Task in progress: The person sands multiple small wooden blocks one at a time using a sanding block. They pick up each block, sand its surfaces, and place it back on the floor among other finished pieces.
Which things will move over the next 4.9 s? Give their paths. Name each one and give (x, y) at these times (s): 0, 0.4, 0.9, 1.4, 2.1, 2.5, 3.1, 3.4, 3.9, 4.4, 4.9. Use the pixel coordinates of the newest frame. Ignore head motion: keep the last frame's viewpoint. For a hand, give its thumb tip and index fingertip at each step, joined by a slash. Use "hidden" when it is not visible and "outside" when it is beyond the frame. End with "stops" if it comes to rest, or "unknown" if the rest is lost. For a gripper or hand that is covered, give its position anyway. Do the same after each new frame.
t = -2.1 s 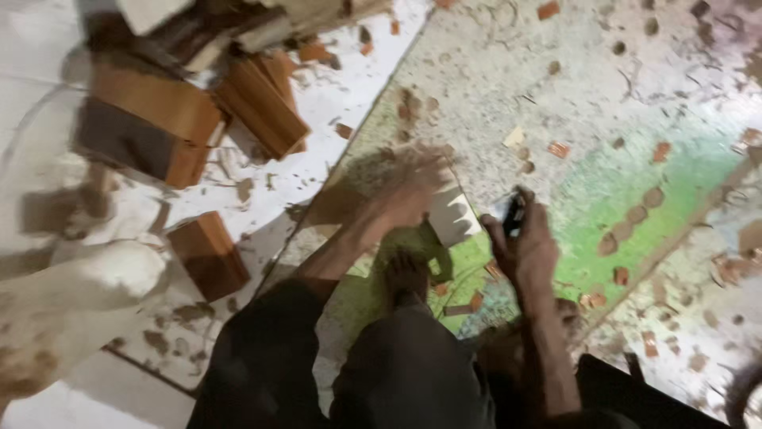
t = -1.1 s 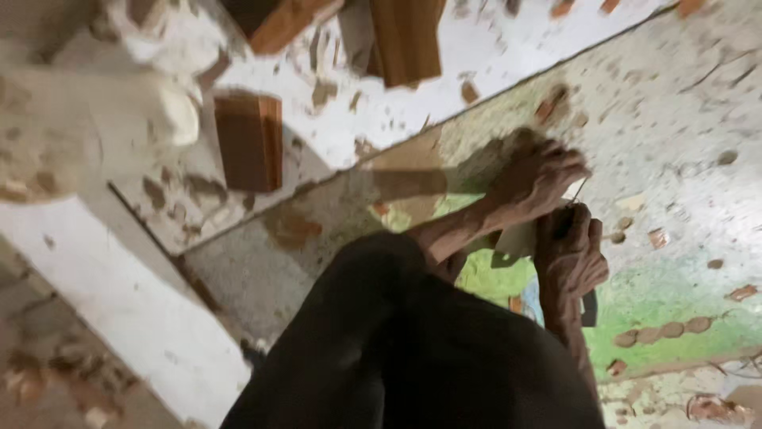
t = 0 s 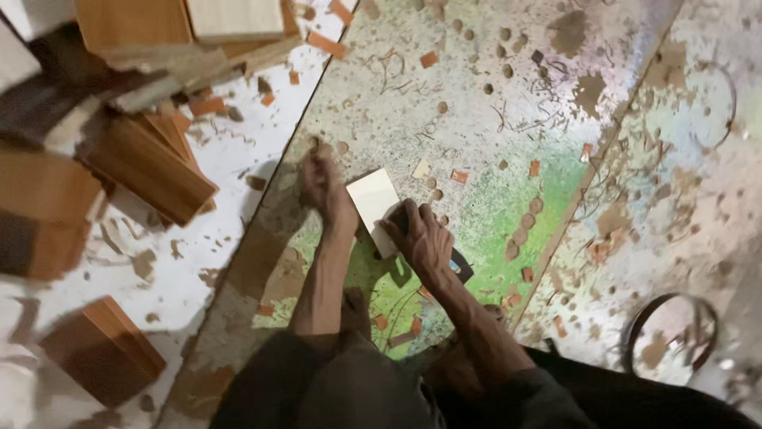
white-faced wooden block: (377, 212) (357, 226) (353, 249) (324, 232) (332, 248) (335, 242) (350, 248) (356, 227) (357, 237) (353, 238) (354, 251)
black slotted metal blade: (431, 242) (419, 288) (443, 232) (411, 241) (428, 201) (419, 241) (418, 275) (427, 284) (416, 201) (401, 289) (420, 224)
left hand: (330, 159)/(334, 158) (356, 188)/(349, 174) (364, 215)/(357, 198) (356, 210)/(363, 196) (367, 241)/(359, 227) (363, 231)/(360, 218) (336, 213)/(320, 198) (355, 186)/(357, 175) (350, 205)/(349, 171) (368, 193)/(363, 194) (362, 211)/(361, 201)
right hand: (385, 225)/(406, 208) (370, 268)/(385, 249) (383, 233)/(395, 204) (359, 236)/(374, 201) (368, 231)/(360, 210) (363, 242)/(372, 214) (367, 262)/(384, 238) (379, 263)/(397, 244) (362, 211)/(367, 186) (357, 269)/(378, 250) (366, 219)/(374, 194)

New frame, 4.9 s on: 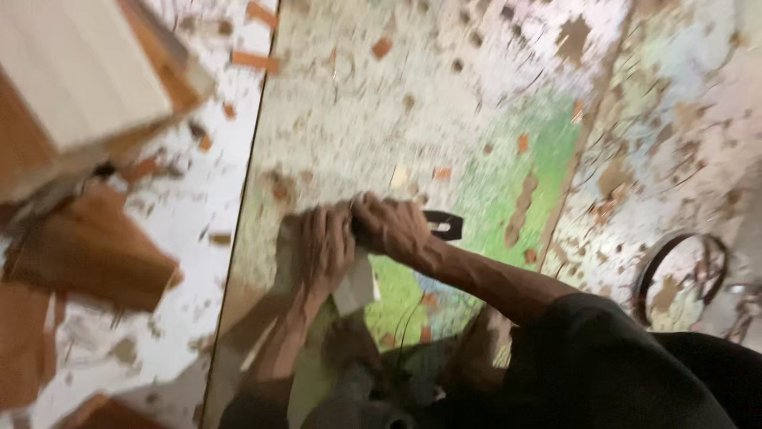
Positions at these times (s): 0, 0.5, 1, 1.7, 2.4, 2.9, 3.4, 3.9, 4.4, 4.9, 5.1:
white-faced wooden block: (348, 265) (344, 265) (347, 261) (344, 257) (329, 248) (333, 255) (330, 249) (334, 265) (333, 257) stops
black slotted metal blade: (411, 223) (386, 181) (425, 248) (429, 278) (424, 269) (432, 253) (407, 176) (430, 271) (406, 215) (490, 203) (501, 210)
left hand: (347, 224)/(343, 213) (316, 216)/(310, 212) (346, 213)/(319, 202) (379, 233)/(370, 212) (368, 237)/(369, 213) (372, 234)/(366, 220) (370, 228)/(356, 187) (369, 257)/(357, 223) (358, 254)/(348, 212) (436, 278)/(434, 242) (386, 263)/(365, 235)
right hand: (353, 228)/(356, 200) (349, 235)/(339, 204) (369, 246)/(388, 216) (385, 257)/(402, 238) (369, 265)/(382, 235) (373, 250)/(385, 223) (375, 234)/(375, 213) (372, 268)/(385, 240) (362, 254)/(360, 234) (473, 189)/(502, 166) (471, 194)/(498, 170)

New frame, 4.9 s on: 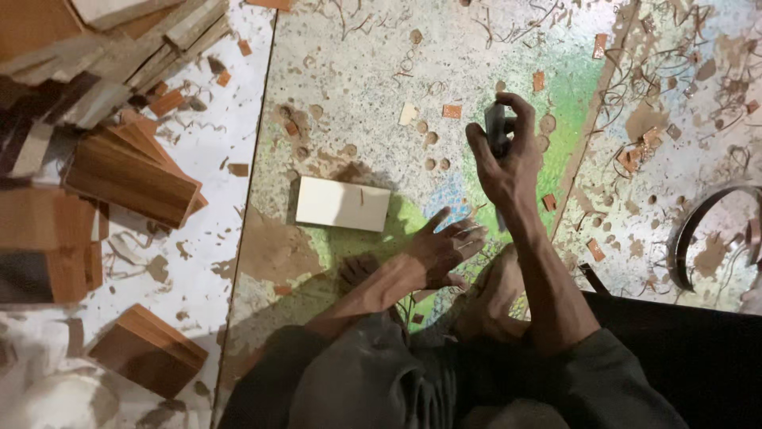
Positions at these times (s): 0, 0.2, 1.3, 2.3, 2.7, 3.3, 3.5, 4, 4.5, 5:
white-faced wooden block: (343, 204) (343, 204) (400, 223) (377, 203) (371, 200) (354, 207) (355, 216) (341, 221) (343, 203) (345, 195)
black slotted metal blade: (497, 143) (506, 146) (487, 151) (428, 187) (430, 165) (445, 234) (447, 234) (446, 208) (431, 200) (405, 193)
left hand: (444, 228)/(442, 194) (388, 205)/(369, 179) (393, 193)/(403, 187) (368, 165)/(373, 150) (309, 142)/(319, 148) (375, 174)/(375, 157) (381, 188)/(384, 170) (380, 210)/(385, 193) (314, 189)/(290, 175) (334, 158)/(336, 141)
right hand: (478, 129)/(508, 103) (474, 131)/(502, 104) (470, 145)/(494, 108) (377, 177)/(393, 156) (372, 168)/(382, 144) (396, 211)/(417, 197) (391, 212)/(410, 196) (394, 206)/(397, 181) (381, 206)/(376, 177) (349, 181)/(364, 163)

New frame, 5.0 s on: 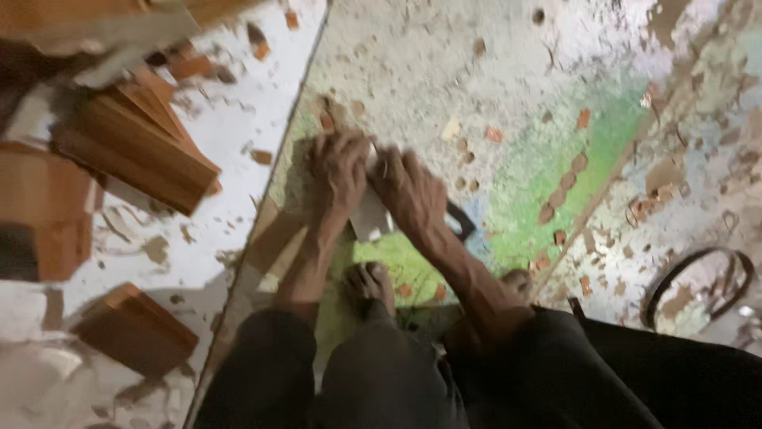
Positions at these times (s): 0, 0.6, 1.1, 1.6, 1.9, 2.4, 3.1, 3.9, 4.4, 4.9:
white-faced wooden block: (364, 193) (368, 185) (355, 198) (362, 210) (364, 216) (368, 225) (363, 222) (351, 193) (355, 189) (353, 175)
black slotted metal blade: (426, 203) (432, 174) (411, 258) (455, 223) (466, 185) (462, 218) (448, 208) (429, 215) (442, 202) (448, 215)
left hand: (359, 151)/(366, 134) (362, 137)/(362, 125) (379, 157)/(368, 131) (411, 195)/(367, 165) (409, 200)/(368, 167) (408, 206)/(373, 178) (389, 195)/(370, 173) (322, 129)/(329, 122) (322, 160)/(316, 158) (329, 127)/(312, 115)
right hand: (371, 179)/(390, 163) (373, 167)/(389, 140) (370, 246)/(365, 220) (407, 195)/(416, 184) (411, 203)/(391, 170) (412, 202)/(417, 188) (393, 195)/(395, 181) (398, 221)/(429, 180) (391, 198)/(402, 155) (389, 202)/(392, 177)

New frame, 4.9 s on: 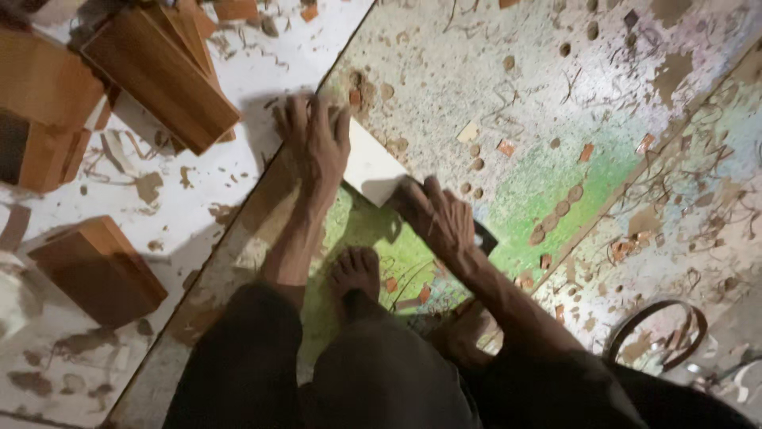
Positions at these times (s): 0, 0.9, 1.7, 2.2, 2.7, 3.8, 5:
white-faced wooden block: (363, 161) (353, 148) (380, 187) (405, 186) (398, 183) (374, 152) (380, 145)
black slotted metal blade: (446, 219) (488, 211) (399, 221) (423, 229) (412, 239) (419, 195) (455, 195)
left hand: (351, 109)/(337, 93) (392, 157)/(393, 143) (383, 176)/(364, 142) (316, 131)/(326, 146) (381, 191)/(372, 165) (366, 110)/(372, 95) (381, 188)/(414, 141)
right hand: (392, 196)/(400, 172) (479, 192)/(496, 175) (383, 210)/(395, 190) (426, 201)/(424, 179) (387, 222)/(411, 175) (376, 161)/(383, 151) (455, 158)/(471, 148)

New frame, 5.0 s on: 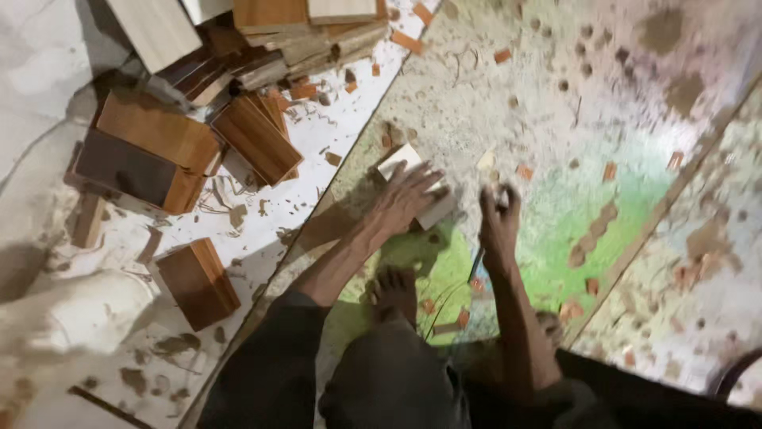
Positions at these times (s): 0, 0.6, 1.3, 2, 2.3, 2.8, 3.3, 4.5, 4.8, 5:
white-faced wooden block: (417, 187) (367, 299) (218, 110) (257, 132) (257, 132) (262, 138) (291, 171) (356, 233) (285, 161) (264, 140)
black slotted metal blade: (491, 229) (462, 229) (489, 221) (484, 237) (475, 246) (382, 210) (327, 186) (390, 224) (391, 217) (427, 206)
stack of brown wooden blocks: (257, 138) (257, 138) (257, 138) (257, 138) (257, 138) (257, 138) (295, 160) (344, 209) (286, 168) (278, 168)
left hand: (419, 224)/(445, 181) (293, 321)/(351, 299) (162, 101)/(201, 91) (233, 165)/(229, 163) (250, 184)/(242, 179) (272, 143)/(251, 137) (291, 159)/(275, 155) (350, 223)/(344, 211) (274, 144)/(275, 146) (254, 131)/(190, 124)
right hand: (485, 194)/(502, 187) (463, 191)/(468, 186) (489, 183)/(491, 180) (476, 199)/(493, 189) (463, 206)/(473, 196) (350, 176)/(352, 158) (306, 175)/(318, 145) (373, 236)/(377, 201) (373, 223)/(375, 198) (404, 198)/(404, 174)

